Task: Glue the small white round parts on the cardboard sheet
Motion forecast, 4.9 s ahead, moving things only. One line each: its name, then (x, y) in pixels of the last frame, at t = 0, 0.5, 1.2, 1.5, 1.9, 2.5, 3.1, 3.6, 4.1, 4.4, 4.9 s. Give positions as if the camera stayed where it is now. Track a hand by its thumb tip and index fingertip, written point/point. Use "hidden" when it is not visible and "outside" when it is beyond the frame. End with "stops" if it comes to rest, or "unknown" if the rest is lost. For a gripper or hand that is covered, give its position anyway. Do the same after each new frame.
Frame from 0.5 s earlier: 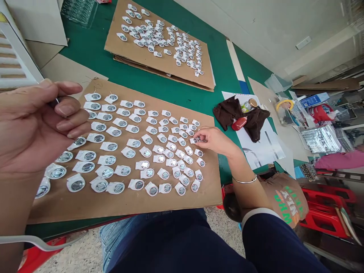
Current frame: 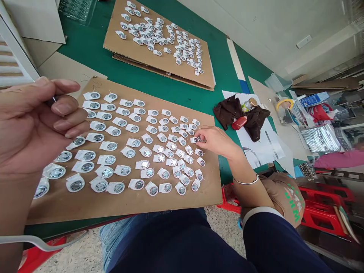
metal tweezers with yellow end: hidden outside (185, 136) (194, 135) (189, 149) (192, 151) (198, 166) (203, 173) stops
red glue squeeze bottle: (239, 122) (239, 122) (248, 122) (304, 91) (265, 103) (261, 105) (229, 120) (216, 126) stops
right hand: (198, 143)/(196, 139) (226, 130)/(222, 122) (243, 123)/(246, 113) (319, 90)/(289, 90) (284, 96)/(258, 99) (280, 97)/(255, 100) (228, 115)/(222, 118) (207, 127)/(207, 129) stops

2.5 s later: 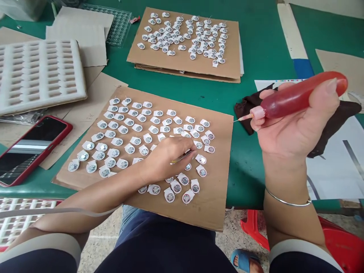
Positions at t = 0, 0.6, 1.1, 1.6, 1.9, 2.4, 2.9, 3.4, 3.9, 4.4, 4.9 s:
metal tweezers with yellow end: (182, 157) (189, 175) (195, 184) (195, 186) (194, 185) (194, 185) (194, 186) (193, 186) (186, 167) (182, 158) (178, 153)
red glue squeeze bottle: (296, 98) (230, 123) (215, 130) (214, 131) (214, 130) (215, 130) (215, 129) (217, 127) (219, 129) stops
left hand: (194, 153)/(196, 154) (191, 160)/(192, 165) (195, 163)/(196, 166) (195, 163)/(196, 167) (194, 163)/(196, 167) (193, 163)/(196, 166) (193, 163)/(196, 166) (193, 163)/(196, 166) (188, 158)/(190, 162) (191, 153)/(193, 159) (188, 151)/(193, 156)
right hand: (343, 78)/(282, 89) (225, 116)/(223, 120) (201, 130)/(205, 133) (201, 131)/(205, 134) (201, 130)/(206, 134) (201, 129)/(206, 133) (202, 129)/(207, 131) (203, 126)/(209, 131) (203, 127)/(211, 130) (202, 132)/(210, 132) (203, 131)/(210, 132)

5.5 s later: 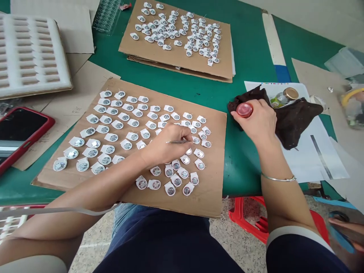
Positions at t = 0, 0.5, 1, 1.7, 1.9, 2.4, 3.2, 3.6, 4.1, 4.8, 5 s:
metal tweezers with yellow end: (179, 142) (180, 140) (180, 141) (180, 141) (180, 141) (179, 141) (180, 141) (180, 141) (177, 138) (155, 140) (159, 144)
red glue squeeze bottle: (245, 111) (237, 136) (228, 137) (227, 138) (226, 138) (225, 138) (225, 138) (223, 139) (281, 106) (251, 104) (238, 108)
left hand: (189, 143)/(191, 147) (190, 142)/(192, 146) (190, 142)/(192, 147) (190, 142)/(193, 146) (190, 142)/(193, 146) (190, 142)/(193, 147) (190, 142)/(193, 147) (190, 142)/(193, 147) (195, 140)/(195, 141) (173, 142)/(175, 143) (173, 144)/(177, 146)
right hand: (237, 112)/(251, 106) (230, 132)/(229, 130) (218, 134)/(220, 131) (215, 137)/(218, 134) (215, 137)/(218, 136) (214, 137)/(217, 136) (215, 138)/(217, 136) (213, 138)/(215, 136) (299, 94)/(269, 100) (264, 83)/(238, 104) (247, 91)/(228, 105)

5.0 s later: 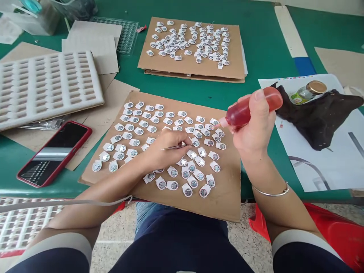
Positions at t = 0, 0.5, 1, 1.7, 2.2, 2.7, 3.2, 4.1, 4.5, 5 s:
metal tweezers with yellow end: (175, 147) (178, 149) (187, 172) (189, 179) (189, 179) (189, 179) (189, 179) (187, 174) (181, 162) (179, 156)
red glue squeeze bottle: (251, 108) (243, 112) (213, 125) (210, 126) (210, 126) (211, 124) (211, 123) (214, 124) (215, 125) (214, 127)
left hand: (188, 147)/(192, 148) (187, 146)/(192, 149) (189, 157)/(190, 163) (191, 158)/(192, 163) (191, 158)/(192, 164) (190, 159)/(192, 164) (190, 158)/(192, 164) (189, 157)/(190, 162) (187, 153)/(187, 159) (187, 151)/(190, 155)
right hand: (260, 92)/(240, 107) (246, 97)/(233, 109) (199, 124)/(205, 125) (197, 125)/(203, 126) (198, 124)/(202, 125) (199, 121)/(202, 127) (199, 121)/(204, 127) (202, 121)/(209, 126) (202, 122)/(210, 125) (201, 125)/(208, 129)

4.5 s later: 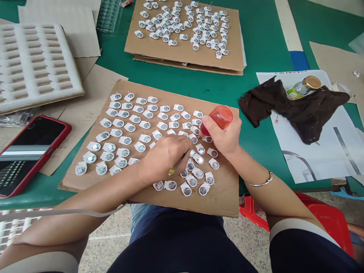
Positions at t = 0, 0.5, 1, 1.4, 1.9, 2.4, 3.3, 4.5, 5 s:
metal tweezers with yellow end: (180, 161) (177, 155) (174, 148) (174, 146) (174, 142) (173, 142) (173, 141) (161, 144) (165, 149)
red glue squeeze bottle: (217, 121) (216, 123) (217, 126) (216, 126) (214, 128) (214, 128) (213, 128) (251, 85) (226, 104)
left hand: (186, 152)/(186, 157) (186, 149)/(189, 153) (185, 145)/(190, 149) (185, 144)/(190, 147) (185, 143)/(189, 146) (184, 143)/(189, 145) (185, 144)/(188, 145) (175, 140)/(179, 140) (175, 144)/(180, 144)
right hand: (203, 117)/(210, 121) (201, 121)/(209, 125) (202, 124)/(210, 125) (201, 124)/(209, 126) (200, 126)/(206, 126) (201, 127)/(206, 126) (200, 128)/(205, 126) (247, 71)/(234, 89) (223, 103)/(209, 96)

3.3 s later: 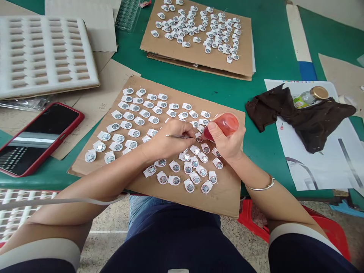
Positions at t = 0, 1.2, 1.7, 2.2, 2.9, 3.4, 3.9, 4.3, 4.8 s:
metal tweezers with yellow end: (180, 136) (169, 138) (172, 143) (173, 143) (184, 169) stops
red glue squeeze bottle: (222, 127) (264, 87) (237, 104) (232, 106) (209, 118) (208, 117) stops
left hand: (192, 140)/(194, 142) (184, 136)/(186, 136) (182, 139)/(187, 140) (182, 139)/(186, 143) (186, 149)/(187, 154) stops
right hand: (209, 125)/(214, 124) (262, 73)/(246, 90) (234, 102)/(221, 95) (222, 100)/(221, 108) (194, 118)/(200, 117) (194, 118)/(200, 116) (195, 117)/(201, 115) stops

